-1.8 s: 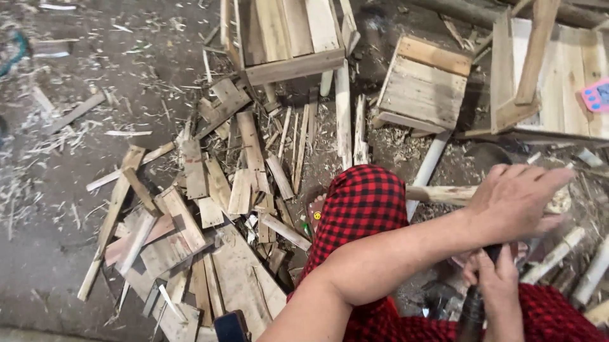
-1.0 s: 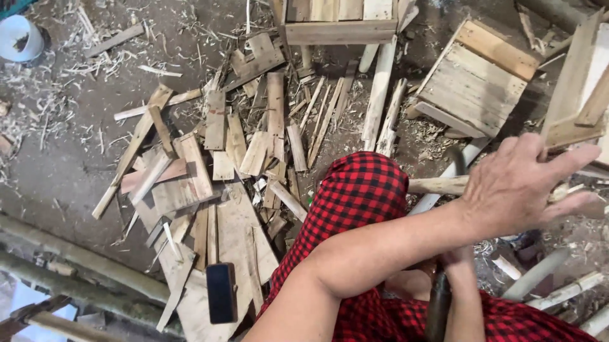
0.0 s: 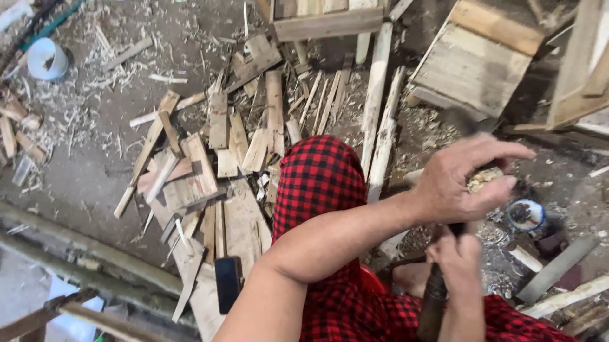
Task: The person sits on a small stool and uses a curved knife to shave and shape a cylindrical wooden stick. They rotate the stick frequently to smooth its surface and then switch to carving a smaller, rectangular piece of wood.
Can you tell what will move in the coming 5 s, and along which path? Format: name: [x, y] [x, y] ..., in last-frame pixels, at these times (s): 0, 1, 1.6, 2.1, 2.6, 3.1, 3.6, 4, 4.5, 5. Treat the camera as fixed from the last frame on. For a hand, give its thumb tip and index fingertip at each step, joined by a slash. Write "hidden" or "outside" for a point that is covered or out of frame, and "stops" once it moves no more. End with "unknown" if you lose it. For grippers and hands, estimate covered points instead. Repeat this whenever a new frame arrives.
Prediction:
peeled round wooden stick: [457, 179] [436, 188] [411, 273] [416, 277] stops
curved black knife: [454, 233] [444, 222] [459, 226] [445, 225] [445, 225] [445, 222] [455, 227] [464, 236] [512, 242] [512, 237]
small slatted wooden box stool: [188, 178] [188, 178] [188, 178] [188, 178] [191, 178] [196, 167] [182, 173] [148, 114] [417, 157] [417, 147]
left hand: [508, 179]/[524, 157] [497, 210]/[510, 140] [395, 286]/[440, 278] [223, 197]/[231, 196] [197, 213]/[185, 198] [182, 186]/[180, 196] [150, 196]/[151, 188] [109, 177]/[125, 143] [388, 161]/[390, 152] [377, 133]/[381, 140]
right hand: [438, 229]/[433, 246] [429, 239]/[443, 207] [452, 230]/[457, 218] [437, 232]/[441, 219] [434, 233]/[445, 214] [434, 228]/[444, 212] [445, 233]/[451, 216] [457, 239]/[460, 225] [501, 254]/[519, 230] [498, 247]/[491, 231]

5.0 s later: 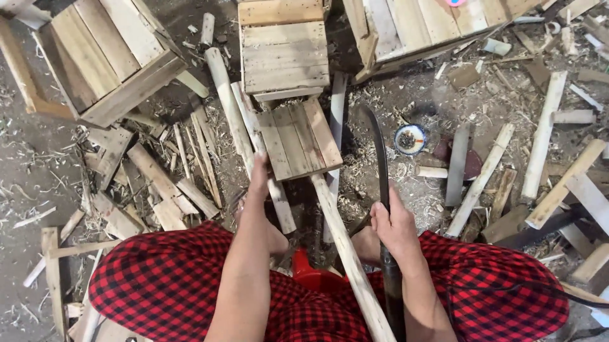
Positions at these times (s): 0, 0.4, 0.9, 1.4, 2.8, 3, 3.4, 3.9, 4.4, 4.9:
peeled round wooden stick: [350, 258] [350, 258] [350, 258] [350, 258] [180, 185] [202, 198] [225, 196] [225, 192] [225, 204] [164, 218]
curved black knife: [383, 185] [372, 185] [367, 187] [370, 193] [349, 224] [354, 232] [329, 215] [281, 215] [309, 191] [321, 194]
small slatted wooden box stool: [299, 140] [300, 140] [300, 140] [280, 148] [288, 171] stops
long pale peeled stick: [231, 109] [231, 109] [226, 67] [224, 82] stops
peeled stick with dark bark spots: [263, 157] [262, 155] [233, 130] stops
left hand: [256, 151]/[269, 151] [289, 189]/[261, 168] [270, 135]/[249, 131] [293, 185]/[278, 165] [231, 160]/[226, 162] [250, 170]/[244, 170] [183, 183]/[144, 170] [150, 227]/[135, 202] [170, 245]/[168, 201] [115, 278]/[106, 226]
right hand: [377, 201]/[369, 189] [367, 202]/[367, 179] [361, 198]/[363, 176] [365, 207]/[368, 181] [344, 215]/[342, 202] [351, 233]/[350, 219] [327, 236]/[317, 205] [294, 247]/[274, 207] [304, 198]/[301, 164] [314, 195]/[310, 174]

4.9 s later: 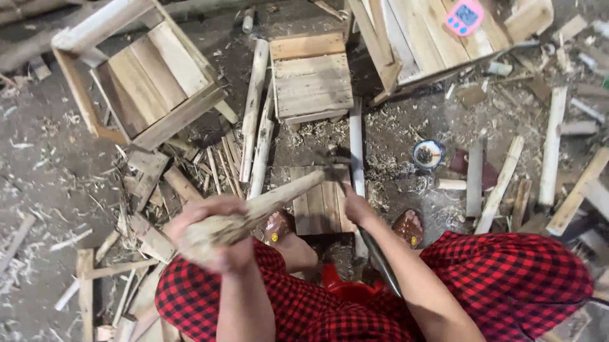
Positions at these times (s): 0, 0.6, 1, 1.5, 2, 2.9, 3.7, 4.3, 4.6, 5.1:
peeled round wooden stick: [255, 209] [300, 180] [316, 159] [352, 132] [330, 141] [336, 148] [331, 159] [324, 160] [305, 159] [230, 167]
curved black knife: [352, 204] [349, 210] [362, 211] [383, 190] [380, 188] [366, 199] [356, 223] [347, 216] [358, 202] [343, 184]
left hand: [219, 259]/[202, 218] [313, 195]/[288, 147] [340, 163]/[308, 124] [363, 138]/[337, 111] [314, 146]/[300, 110] [358, 148]/[296, 108] [353, 158]/[299, 116] [346, 158]/[307, 121] [287, 171]/[258, 130] [226, 136]/[204, 120]
right hand: [345, 205]/[340, 186] [360, 232]/[347, 197] [370, 235]/[360, 194] [382, 205]/[379, 203] [371, 201]/[370, 181] [359, 212]/[357, 198] [347, 217]/[345, 219] [343, 222]/[340, 219] [357, 217]/[354, 214] [344, 204]/[344, 194]

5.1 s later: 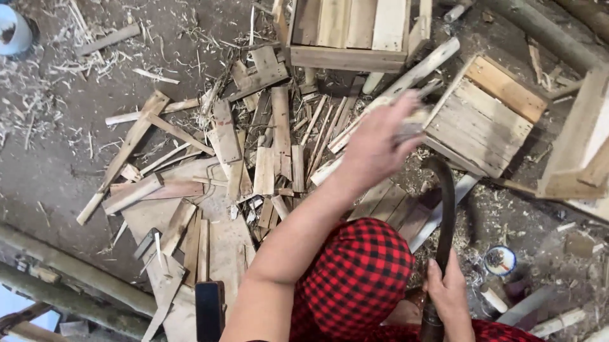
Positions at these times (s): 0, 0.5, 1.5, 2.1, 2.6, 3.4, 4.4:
peeled round wooden stick: [366, 147] [351, 184] stops
curved black knife: [444, 242] [449, 236] [429, 254] [448, 265] outside outside [496, 337]
small rectangular wooden slat: [226, 130] [226, 130] [229, 107] [300, 129] [409, 196] [421, 226] [394, 208]
left hand: [427, 138]/[425, 109] [324, 117]/[318, 100] [261, 96]/[251, 99] [305, 148]/[313, 142] [361, 196]/[410, 192] [430, 243]/[420, 245] [400, 219]/[397, 223]
right hand: [431, 260]/[435, 250] [436, 247]/[440, 235] [421, 265]/[433, 246] [441, 280]/[441, 263] outside outside outside

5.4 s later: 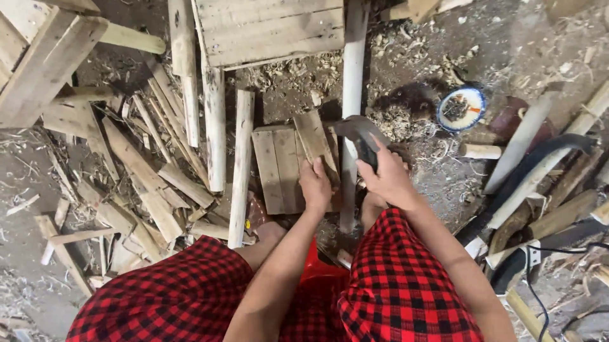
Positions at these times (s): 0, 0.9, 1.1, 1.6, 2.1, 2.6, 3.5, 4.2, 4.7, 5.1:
small rectangular wooden slat: [316, 147] [345, 131] [342, 132] [339, 133] [340, 134] [330, 138] [324, 158] [325, 156] [310, 155] [317, 149]
black claw hammer: [371, 160] [396, 141] [386, 147] [395, 150] [402, 145] [426, 156] [358, 161] [341, 152] [360, 195] [339, 208]
left hand: [315, 159]/[319, 172] [344, 142]/[342, 151] [340, 143]/[339, 153] [336, 144]/[334, 155] [338, 145]/[334, 156] [331, 152]/[326, 157] [322, 175]/[316, 151] [324, 174]/[319, 150] [313, 165]/[301, 139] [313, 140]/[301, 120]
right hand: [357, 159]/[361, 132] [379, 139]/[393, 116] [363, 133]/[372, 112] [376, 125]/[375, 108] [383, 118]/[387, 102] [412, 130]/[402, 114] [346, 173]/[355, 144] [352, 168]/[352, 137] [333, 169]/[329, 141] [331, 172]/[320, 165]

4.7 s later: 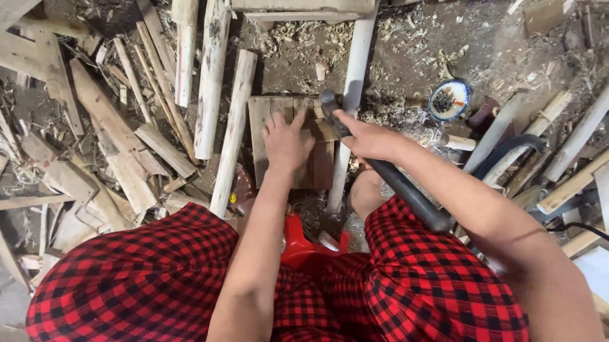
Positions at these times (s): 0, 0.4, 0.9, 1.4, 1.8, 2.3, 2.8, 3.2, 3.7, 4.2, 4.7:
small rectangular wooden slat: [312, 130] [320, 124] [322, 125] [322, 126] [318, 130] [332, 130] [362, 154] [350, 145] [332, 141] [345, 145] [385, 73]
black claw hammer: [379, 163] [363, 175] [362, 178] [351, 168] [368, 128] [487, 108] [527, 159] [511, 169] [407, 176] [435, 167] [471, 169]
left hand: [313, 141]/[304, 112] [316, 115]/[307, 92] [316, 115]/[307, 93] [317, 116]/[308, 94] [312, 116]/[306, 95] [319, 128]/[317, 109] [379, 142]/[376, 110] [380, 141]/[381, 135] [338, 155]/[340, 157] [348, 172]/[346, 175] [373, 105]/[371, 110]
right hand: [345, 141]/[340, 113] [342, 143]/[328, 138] [352, 178]/[349, 162] [329, 173]/[343, 174] [341, 136]/[350, 139] [435, 111]/[448, 111] [483, 143]/[492, 149] [469, 150]/[477, 160] [380, 171]/[389, 176] [402, 154]/[410, 155] [438, 147]/[446, 155]

